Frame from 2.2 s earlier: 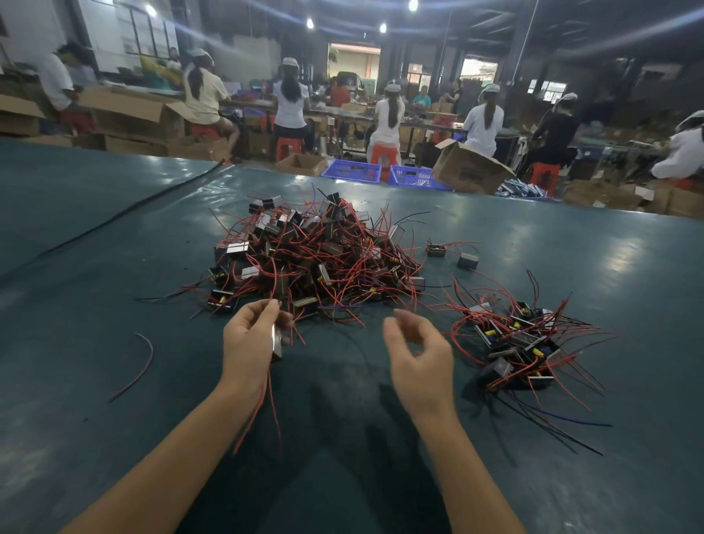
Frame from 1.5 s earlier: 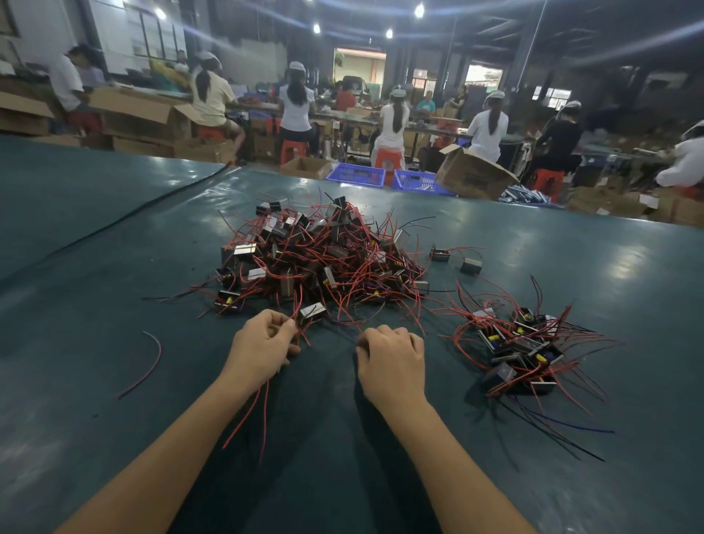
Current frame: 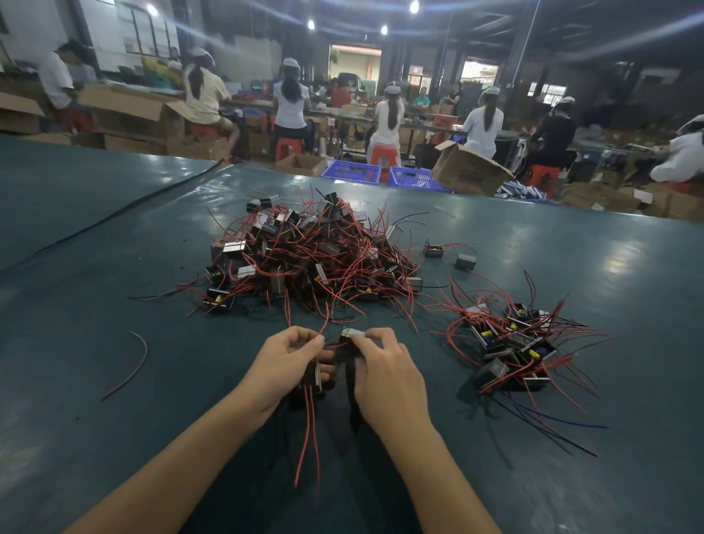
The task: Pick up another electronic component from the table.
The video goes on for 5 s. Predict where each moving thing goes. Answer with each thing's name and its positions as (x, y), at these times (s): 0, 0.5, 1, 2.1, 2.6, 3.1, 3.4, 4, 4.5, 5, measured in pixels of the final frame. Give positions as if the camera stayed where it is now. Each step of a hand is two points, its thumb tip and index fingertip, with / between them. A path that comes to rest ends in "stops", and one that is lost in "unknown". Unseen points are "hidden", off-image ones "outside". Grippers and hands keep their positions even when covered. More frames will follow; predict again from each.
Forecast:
black and silver electronic component with red wires: (312, 375) (316, 376) (302, 369) (315, 377) (304, 385) (308, 409) stops
black electronic component with red, black and blue wires: (350, 342) (357, 331) (349, 368) (348, 399) (352, 409) (331, 414) (332, 417) (335, 414) (330, 419) (328, 423)
left hand: (321, 336)/(324, 343) (331, 337)/(335, 341) (318, 316)/(334, 332) (334, 324)/(345, 339) (328, 323)/(334, 332) (344, 329)/(349, 337) (346, 334)/(349, 339) (346, 333)/(350, 340) (344, 329)/(356, 343) (349, 335)/(345, 335)
right hand: (360, 352)/(351, 322) (363, 336)/(372, 319) (358, 363)/(365, 384) (354, 351)/(354, 354) (357, 348)/(353, 341) (352, 342)/(351, 346) (345, 344)/(354, 339) (361, 349)/(358, 336) (359, 352)/(343, 336) (350, 340)/(345, 354)

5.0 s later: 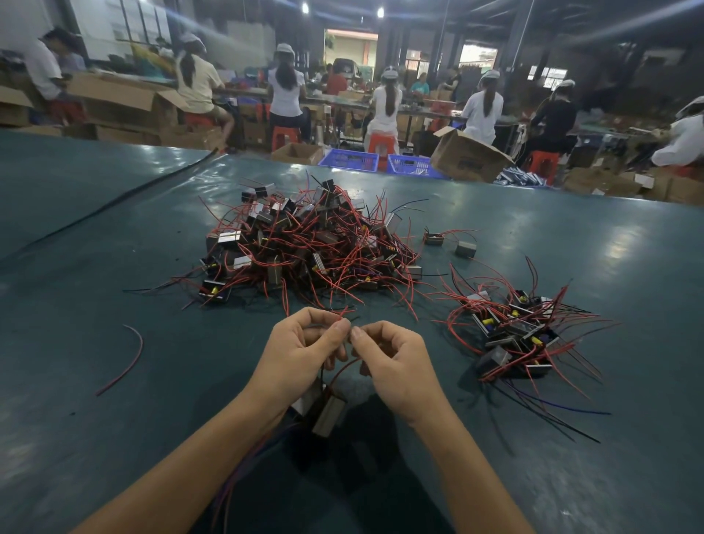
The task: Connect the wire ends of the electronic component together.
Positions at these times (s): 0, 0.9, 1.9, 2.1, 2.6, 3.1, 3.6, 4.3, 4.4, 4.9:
black electronic component with red, black and blue wires: (328, 414) (326, 411) (323, 410) (324, 407) (323, 405) (327, 405) (328, 406) (325, 394) (323, 396) (319, 402)
left hand: (347, 325)/(344, 325) (346, 322)/(353, 332) (352, 325)/(357, 340) (350, 323)/(351, 337) (350, 322)/(345, 342) (342, 322)/(351, 340) (354, 328)/(361, 341) (339, 314)/(342, 332) (341, 317)/(341, 337) (349, 330)/(348, 346)
right hand: (349, 329)/(344, 344) (357, 321)/(356, 323) (362, 317)/(361, 331) (367, 316)/(370, 317) (360, 332)/(354, 320) (365, 322)/(362, 326) (361, 326)/(357, 337) (351, 333)/(348, 325) (352, 329)/(352, 328) (353, 325)/(352, 341)

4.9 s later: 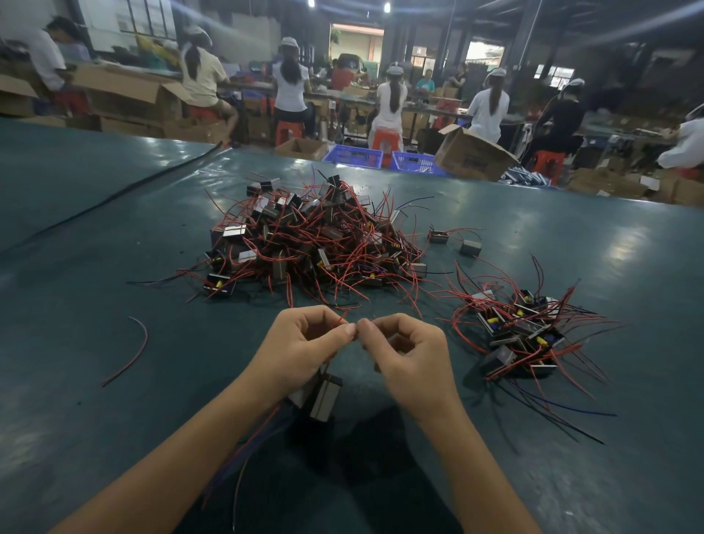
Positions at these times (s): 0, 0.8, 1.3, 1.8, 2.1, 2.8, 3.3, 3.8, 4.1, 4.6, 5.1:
black and silver electronic component with red wires: (304, 392) (300, 398) (296, 390) (297, 389) (297, 390) (300, 389) (297, 394) (293, 382) stops
black electronic component with red, black and blue wires: (324, 397) (325, 394) (321, 389) (320, 392) (319, 393) (318, 385) (317, 387) (313, 386) stops
left hand: (355, 326)/(354, 342) (352, 322)/(355, 333) (345, 318)/(350, 326) (352, 318)/(354, 329) (353, 321)/(356, 330) (348, 320)/(354, 327) (350, 330)/(353, 333) (342, 315)/(347, 327) (349, 321)/(351, 331) stops
right hand: (359, 322)/(359, 337) (360, 326)/(360, 340) (372, 315)/(361, 329) (358, 328)/(362, 329) (358, 326)/(360, 335) (358, 326)/(361, 329) (355, 330)/(353, 350) (355, 329)/(354, 321) (356, 326)/(355, 326) (377, 307)/(369, 322) (357, 321)/(357, 337)

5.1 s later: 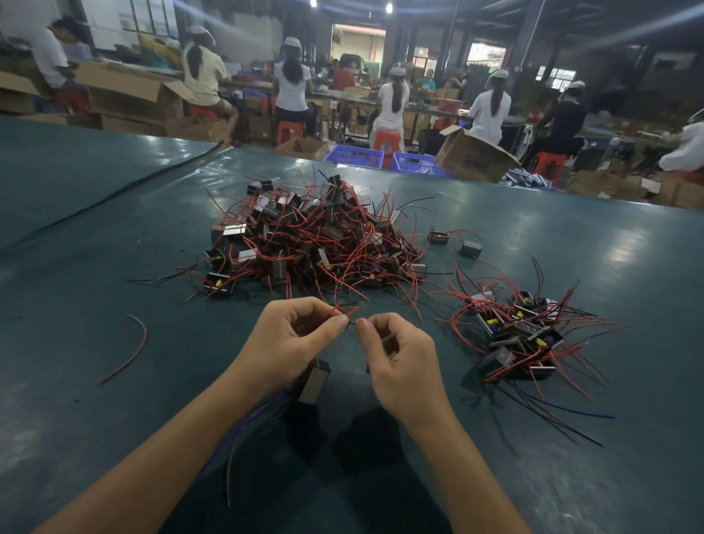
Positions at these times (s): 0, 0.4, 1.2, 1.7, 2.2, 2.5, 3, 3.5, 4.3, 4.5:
black and silver electronic component with red wires: (295, 386) (300, 386) (302, 372) (307, 378) (314, 385) stops
black electronic component with red, black and blue wires: (312, 382) (318, 385) (372, 380) (379, 389) (375, 389) (371, 385) (350, 397) (352, 399) stops
left hand: (346, 319)/(348, 327) (353, 320)/(355, 332) (317, 290)/(332, 315) (342, 313)/(349, 317) (351, 321)/(359, 327) (358, 328)/(364, 334) (354, 326)/(359, 334) (353, 322)/(359, 332) (350, 327)/(364, 324) (358, 332)/(365, 326)
right hand: (357, 321)/(357, 337) (379, 301)/(364, 322) (410, 297)/(406, 302) (378, 305)/(379, 299) (366, 313)/(366, 315) (367, 315)/(369, 316) (372, 312)/(368, 314) (367, 316)/(369, 306) (361, 316)/(364, 311) (367, 315)/(368, 311)

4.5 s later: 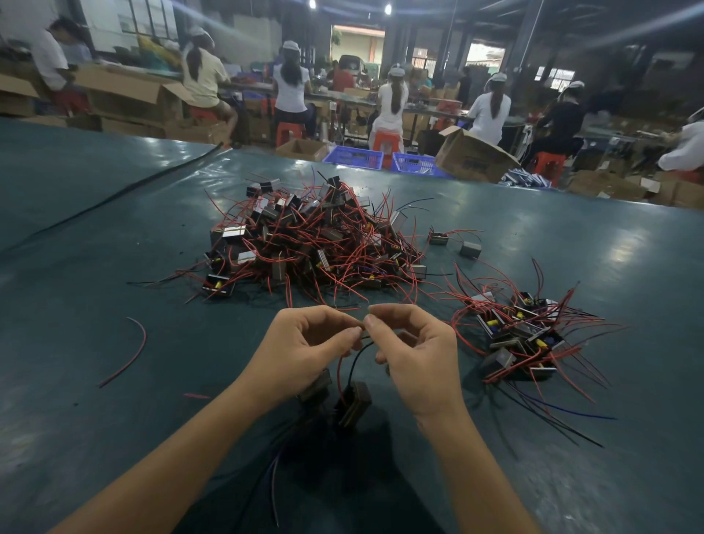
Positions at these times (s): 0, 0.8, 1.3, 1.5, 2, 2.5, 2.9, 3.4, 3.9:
black electronic component with red, black and blue wires: (352, 405) (349, 403) (349, 400) (349, 399) (349, 397) (348, 395) (338, 390) (330, 386) (327, 395)
left hand: (357, 334)/(365, 329) (357, 331)/(360, 328) (353, 329)/(362, 324) (354, 330)/(362, 324) (360, 329)/(364, 329) (355, 326)/(360, 332) stops
right hand: (367, 317)/(368, 313) (372, 317)/(379, 310) (374, 315)/(382, 313) (376, 314)/(385, 313) (372, 308)/(375, 308) (368, 314)/(365, 332) (356, 320)/(353, 331) (360, 327)/(360, 327) (359, 329)/(361, 321)

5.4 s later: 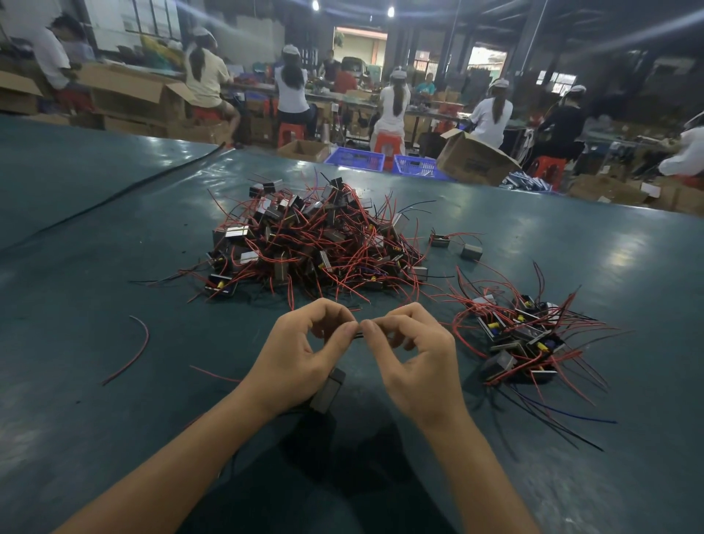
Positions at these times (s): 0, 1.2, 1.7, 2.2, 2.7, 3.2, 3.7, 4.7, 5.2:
left hand: (356, 325)/(358, 328) (354, 320)/(361, 337) (358, 324)/(359, 330) (363, 337)/(362, 340) (366, 334)/(366, 346) (362, 338)/(365, 344) (361, 339)/(366, 343) (358, 335)/(363, 337) (362, 340)/(364, 341)
right hand: (363, 323)/(362, 330) (361, 323)/(361, 325) (362, 326)/(360, 330) (363, 324)/(361, 349) (368, 324)/(367, 338) (371, 321)/(370, 336) (370, 320)/(370, 329) (364, 323)/(370, 333) (364, 324)/(380, 351)

